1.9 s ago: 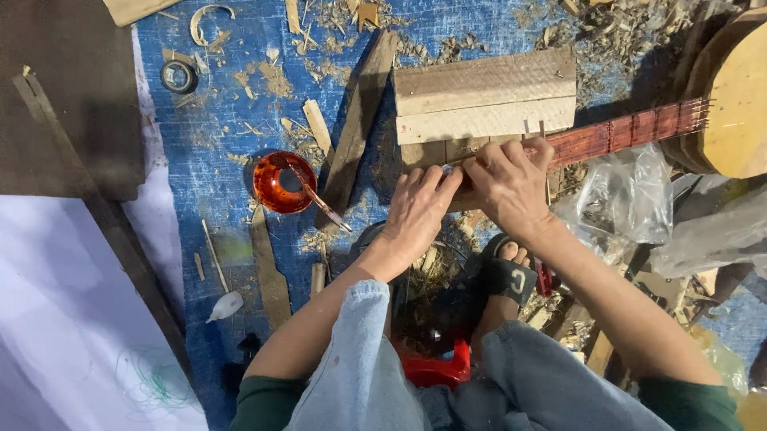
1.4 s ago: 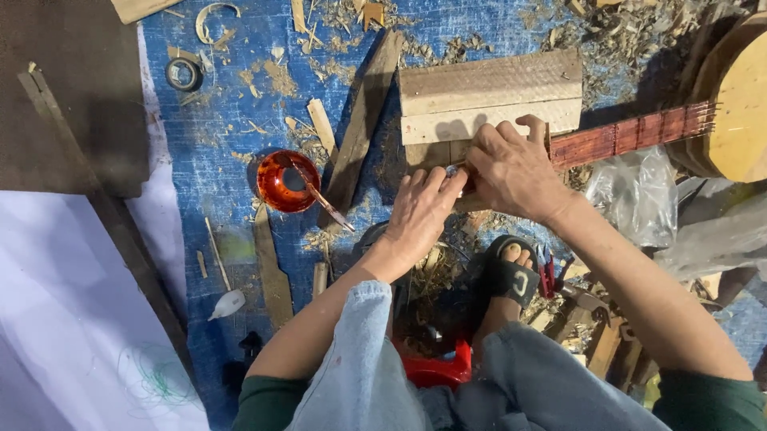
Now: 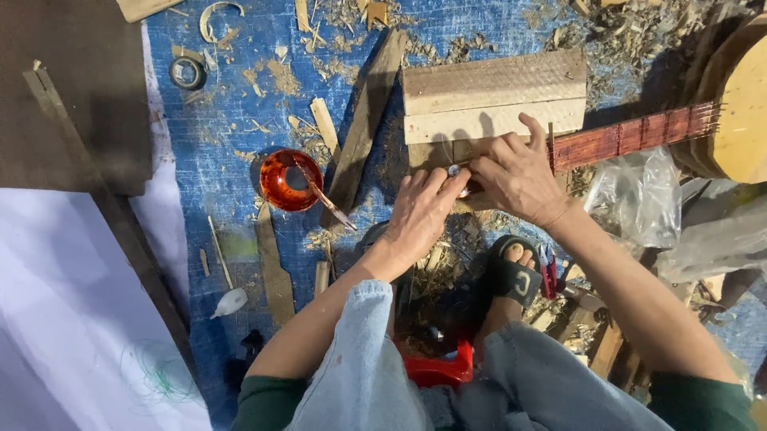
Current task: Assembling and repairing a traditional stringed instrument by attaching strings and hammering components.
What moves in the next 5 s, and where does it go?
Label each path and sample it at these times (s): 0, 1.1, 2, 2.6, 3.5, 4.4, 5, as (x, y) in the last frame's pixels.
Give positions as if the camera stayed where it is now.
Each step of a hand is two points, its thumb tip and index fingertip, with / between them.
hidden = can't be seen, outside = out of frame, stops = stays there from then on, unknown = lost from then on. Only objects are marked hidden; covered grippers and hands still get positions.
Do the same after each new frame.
left hand: (435, 206)/(464, 175) (447, 198)/(431, 169) (429, 182)/(419, 163) (426, 200)/(431, 201) (414, 174)/(414, 178) (389, 174)/(380, 178) (481, 162)/(478, 165)
right hand: (479, 172)/(483, 168) (481, 163)/(486, 171) (424, 195)/(425, 200) (381, 236)/(366, 235) (525, 178)/(513, 186) (540, 186)/(508, 193) (566, 280)/(554, 278)

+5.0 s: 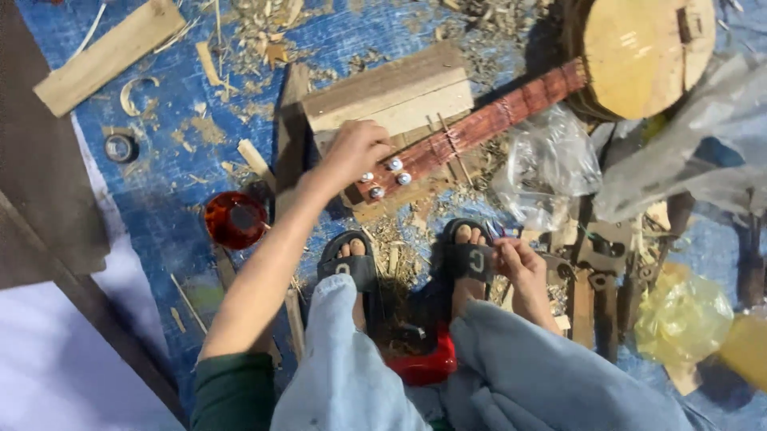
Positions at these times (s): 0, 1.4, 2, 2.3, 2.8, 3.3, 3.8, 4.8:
red-handled snips: (501, 237) hidden (441, 187) (375, 176) (374, 174) (416, 165) (412, 242) (396, 240)
left hand: (392, 156)/(390, 159) (304, 142)/(315, 141) (315, 129)/(326, 127) (319, 132)/(330, 130) (317, 135)/(328, 134) (246, 172)/(249, 156) (350, 191)/(354, 193) (361, 191)/(358, 187)
right hand: (505, 243)/(495, 245) (497, 249)/(501, 242) (442, 192)/(444, 179) (370, 185)/(373, 161) (371, 181)/(378, 162) (406, 169)/(408, 151) (401, 223)/(393, 229) (387, 217)/(378, 234)

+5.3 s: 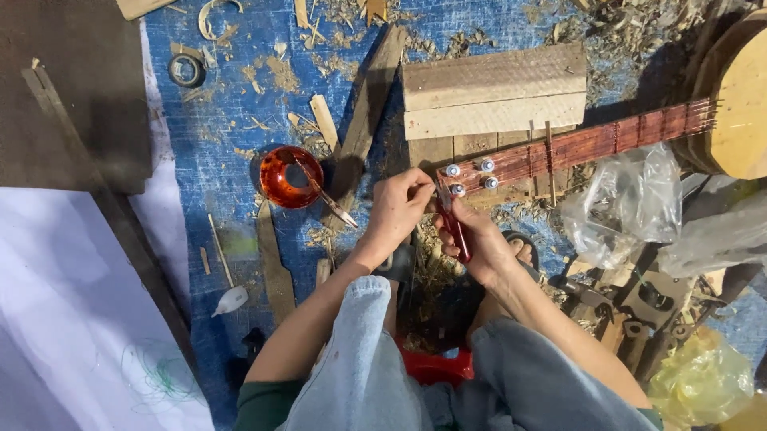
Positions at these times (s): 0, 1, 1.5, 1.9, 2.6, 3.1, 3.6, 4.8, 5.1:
red-handled snips: (452, 221) (536, 279) (540, 290) (543, 300) stops
left hand: (432, 187)/(437, 186) (432, 201)/(462, 186) (415, 186)/(442, 179) (338, 202)/(356, 194) (434, 170)/(439, 152) (466, 173)/(467, 162) (466, 169)/(468, 166) (474, 165)/(481, 163) (497, 163)/(493, 164)
right hand: (455, 199)/(434, 209) (538, 289)/(527, 284) (548, 295)/(554, 289) (605, 258)/(610, 256) (515, 154)/(518, 158) (512, 155)/(516, 159) (516, 158)/(522, 161) (497, 156)/(512, 157) (497, 155)/(513, 154)

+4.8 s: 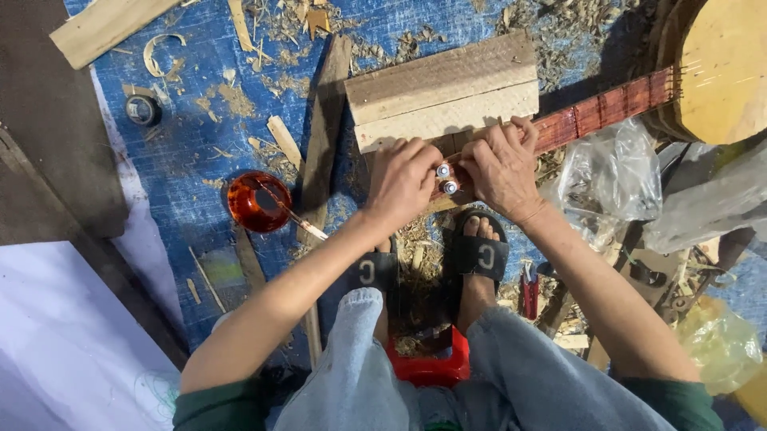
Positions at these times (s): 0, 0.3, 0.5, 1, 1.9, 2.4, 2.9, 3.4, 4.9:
left hand: (434, 168)/(441, 165) (456, 164)/(453, 164) (456, 163)/(457, 167) (444, 161)/(443, 166) (433, 171)/(452, 157) (431, 190)/(455, 164) (426, 182)/(442, 152) (445, 211)/(435, 178) (425, 197)/(436, 183)
right hand: (457, 156)/(473, 154) (457, 154)/(474, 151) (458, 154)/(475, 151) (455, 156)/(471, 151) (455, 174)/(473, 163) (475, 170)/(473, 170) (644, 170)/(651, 159) (632, 194)/(638, 186) (591, 191)/(591, 185)

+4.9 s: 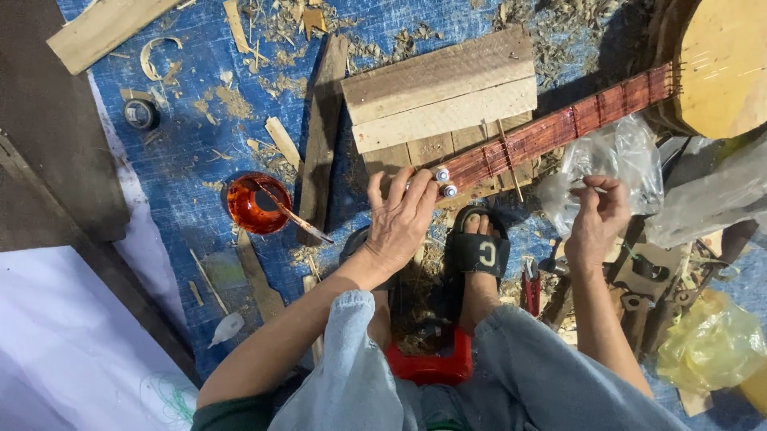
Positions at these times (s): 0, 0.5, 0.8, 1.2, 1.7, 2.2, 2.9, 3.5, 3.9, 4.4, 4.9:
round-bodied wooden string instrument with red neck: (626, 96) (626, 96) (626, 96) (626, 96) (626, 96) (626, 96) (630, 98) (591, 104) (612, 92) (628, 79) (617, 61)
left hand: (421, 197)/(432, 183) (424, 198)/(431, 190) (426, 198)/(430, 185) (420, 184)/(420, 181) (420, 187)/(418, 191) (413, 194)/(424, 191) (408, 200)/(394, 183) (419, 214)/(417, 178) (421, 205)/(418, 173) (394, 199)/(391, 163) (159, 203)/(189, 140)
right hand: (589, 187)/(589, 182) (579, 186)/(580, 178) (577, 188)/(578, 180) (576, 186)/(573, 180) (575, 184)/(572, 178) (574, 186)/(571, 177) (706, 171)/(696, 171) (762, 127)/(741, 128) outside/(746, 123) outside outside

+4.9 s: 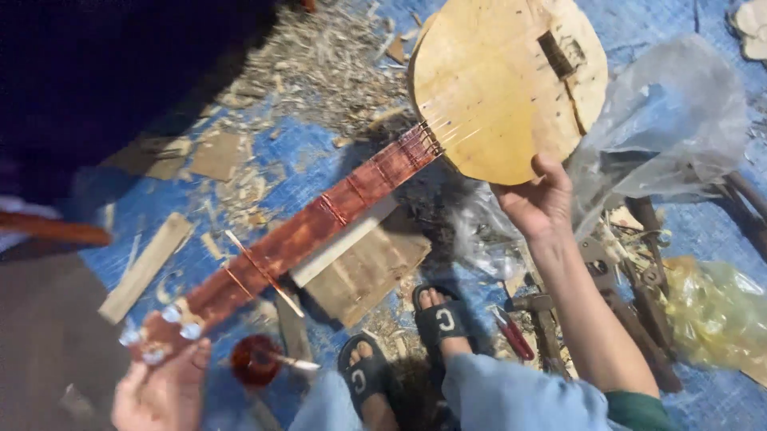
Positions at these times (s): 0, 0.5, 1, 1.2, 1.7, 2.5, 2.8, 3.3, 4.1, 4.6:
round-bodied wooden string instrument with red neck: (389, 168) (355, 199) (306, 138) (300, 165) (263, 320) outside outside outside outside (247, 387)
left hand: (140, 362)/(157, 320) outside outside outside (442, 419)/(430, 368) outside/(332, 402) outside outside/(354, 416) outside/(257, 345) outside
right hand: (534, 160)/(532, 139) (734, 315)/(696, 213) outside outside outside/(546, 350) outside outside outside/(677, 416) (677, 361)/(682, 345) (567, 370)/(570, 369)

